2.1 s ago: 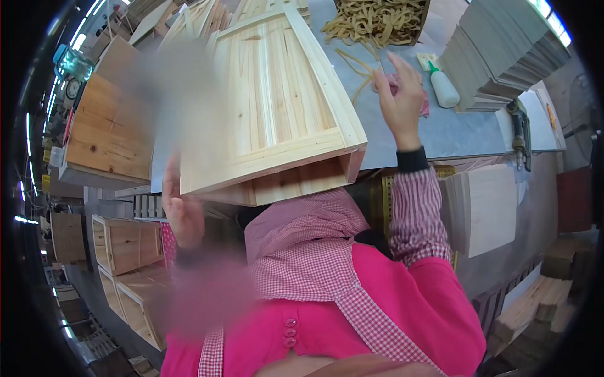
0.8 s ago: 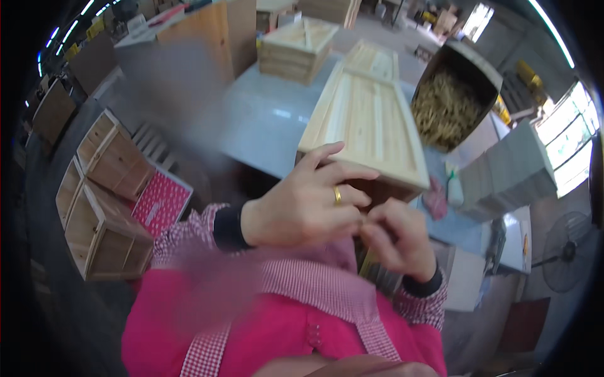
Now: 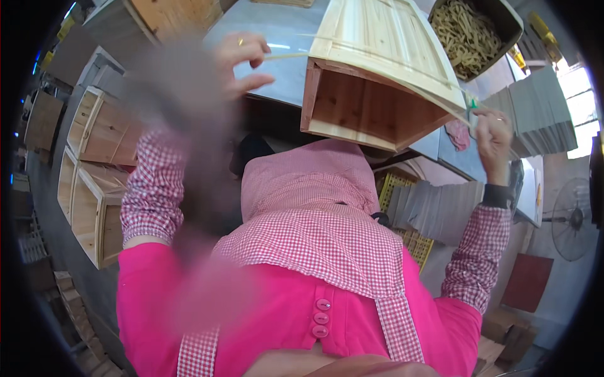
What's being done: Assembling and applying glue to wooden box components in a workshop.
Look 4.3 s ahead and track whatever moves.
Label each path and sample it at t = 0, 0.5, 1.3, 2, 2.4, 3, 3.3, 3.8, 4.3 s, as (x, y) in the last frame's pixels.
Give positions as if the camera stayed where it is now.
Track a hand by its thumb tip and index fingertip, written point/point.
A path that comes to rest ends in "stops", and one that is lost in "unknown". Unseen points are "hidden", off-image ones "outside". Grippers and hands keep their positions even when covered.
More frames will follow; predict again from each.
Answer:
wooden box: (377, 71) (377, 71) (377, 71) (380, 28) (373, 32) (385, 46) (380, 40) (374, 43) (377, 71)
tan rubber band: (377, 72) (356, 126) (381, 54) (367, 36) (365, 42) outside (377, 10) stops
tan rubber band: hidden hidden hidden hidden hidden hidden hidden (447, 48) (432, 142)
left hand: (273, 81)/(253, 67) (279, 126)/(279, 102) (298, 116)/(299, 104) (454, 104)/(468, 95) (456, 107)/(467, 98) (322, 68)/(323, 37) (325, 48)/(331, 20) (310, 40)/(313, 20) (347, 171)/(354, 151)
right hand: (475, 120)/(476, 129) (441, 145)/(445, 151) (437, 114)/(442, 110) (454, 36)/(459, 41) (452, 58)/(454, 56) outside outside (433, 67)/(430, 65) (431, 159)/(434, 156)

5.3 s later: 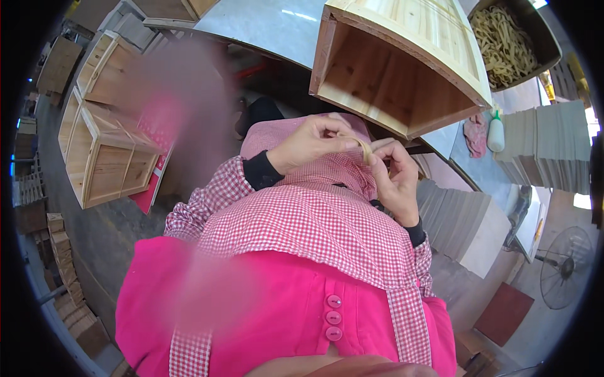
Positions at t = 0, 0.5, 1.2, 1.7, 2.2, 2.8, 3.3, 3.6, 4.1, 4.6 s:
wooden box: (401, 61) (401, 61) (401, 61) (401, 61) (401, 61) (391, 27) (388, 37) outside outside outside
tan rubber band: (365, 151) (365, 137) (356, 111) (301, 39) (364, 38) stops
left hand: (350, 149)/(359, 141) (344, 138)/(360, 127) (283, 81)/(292, 72) (281, 88)/(302, 77) (279, 73)/(297, 54) outside outside outside outside unknown
right hand: (371, 158)/(372, 160) (376, 167)/(380, 166) (450, 148)/(452, 154) (423, 135)/(427, 138) (447, 130)/(450, 121) (465, 5)/(460, 19) (474, 14)/(475, 28) outside outside (440, 22)/(428, 28)

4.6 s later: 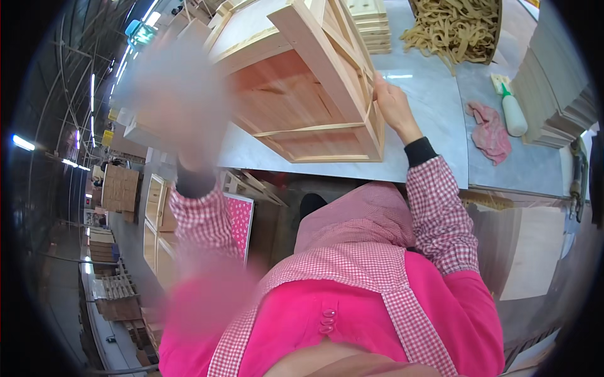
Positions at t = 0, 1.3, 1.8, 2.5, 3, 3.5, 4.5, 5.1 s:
wooden box: (297, 80) (330, 128) (312, 112) (277, 86) (298, 123) (285, 134) (270, 59) (262, 45)
tan rubber band: (307, 129) (307, 129) (307, 129) (307, 129) (307, 129) (307, 129) (252, 98) hidden
pink rag: (489, 132) hidden (489, 127) (413, 79) (444, 138) (492, 154) stops
left hand: (208, 72)/(182, 35) (387, 57)/(369, 49) unknown
right hand: (374, 80)/(374, 91) (449, 82)/(442, 66) (463, 113)/(467, 113) (386, 86)/(377, 77) (418, 145)/(405, 129) (239, 97)/(225, 84) (180, 87)/(167, 80) outside

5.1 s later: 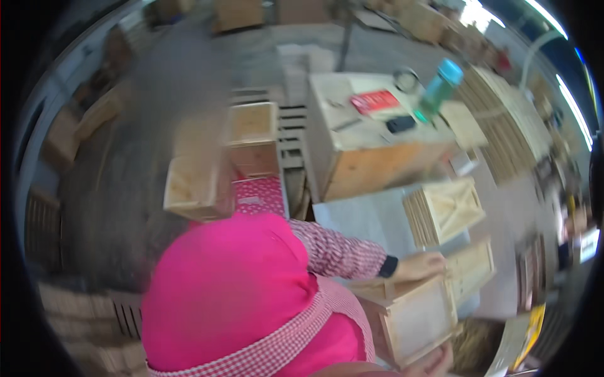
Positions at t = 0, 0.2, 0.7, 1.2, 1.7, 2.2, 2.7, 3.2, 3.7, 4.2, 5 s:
wooden box: (411, 320) (411, 338) (418, 323) (422, 318) (413, 328) (421, 314) (430, 305) (428, 290) (434, 289) (428, 286) (435, 280)
left hand: (440, 263)/(437, 265) (454, 287)/(449, 287) (455, 279)/(449, 285) (453, 275)/(447, 285) (456, 285)/(451, 289) (439, 260)/(436, 266) (404, 278)/(404, 279) (453, 242)/(451, 246) (460, 245)/(457, 247) (462, 235)/(460, 233) (468, 231)/(464, 232)
right hand: (440, 345)/(447, 339) (461, 357)/(460, 353) (462, 335)/(454, 333) (463, 331)/(454, 332) (401, 364)/(401, 361) (434, 350)/(423, 353) (465, 315)/(455, 317) (466, 308)/(459, 309) (472, 300)/(467, 300) (472, 295)/(468, 293) (443, 324)/(441, 325)

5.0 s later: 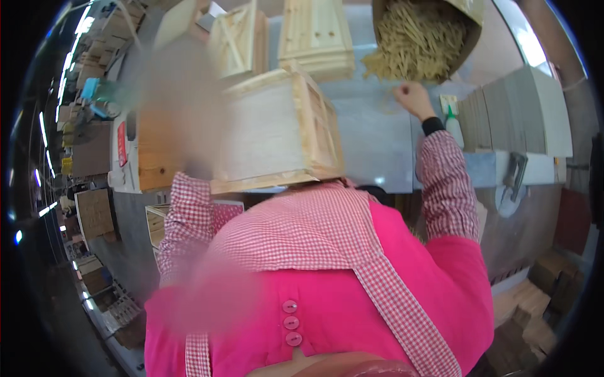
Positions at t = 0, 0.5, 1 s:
wooden box: (269, 132) (237, 192) (237, 192)
tan rubber band: (390, 102) (234, 166) (242, 94)
left hand: (205, 95)/(215, 92) (233, 167)/(223, 143) (206, 119)/(194, 126)
right hand: (393, 94)/(398, 95) (237, 166)/(245, 159) (325, 74)/(342, 81)

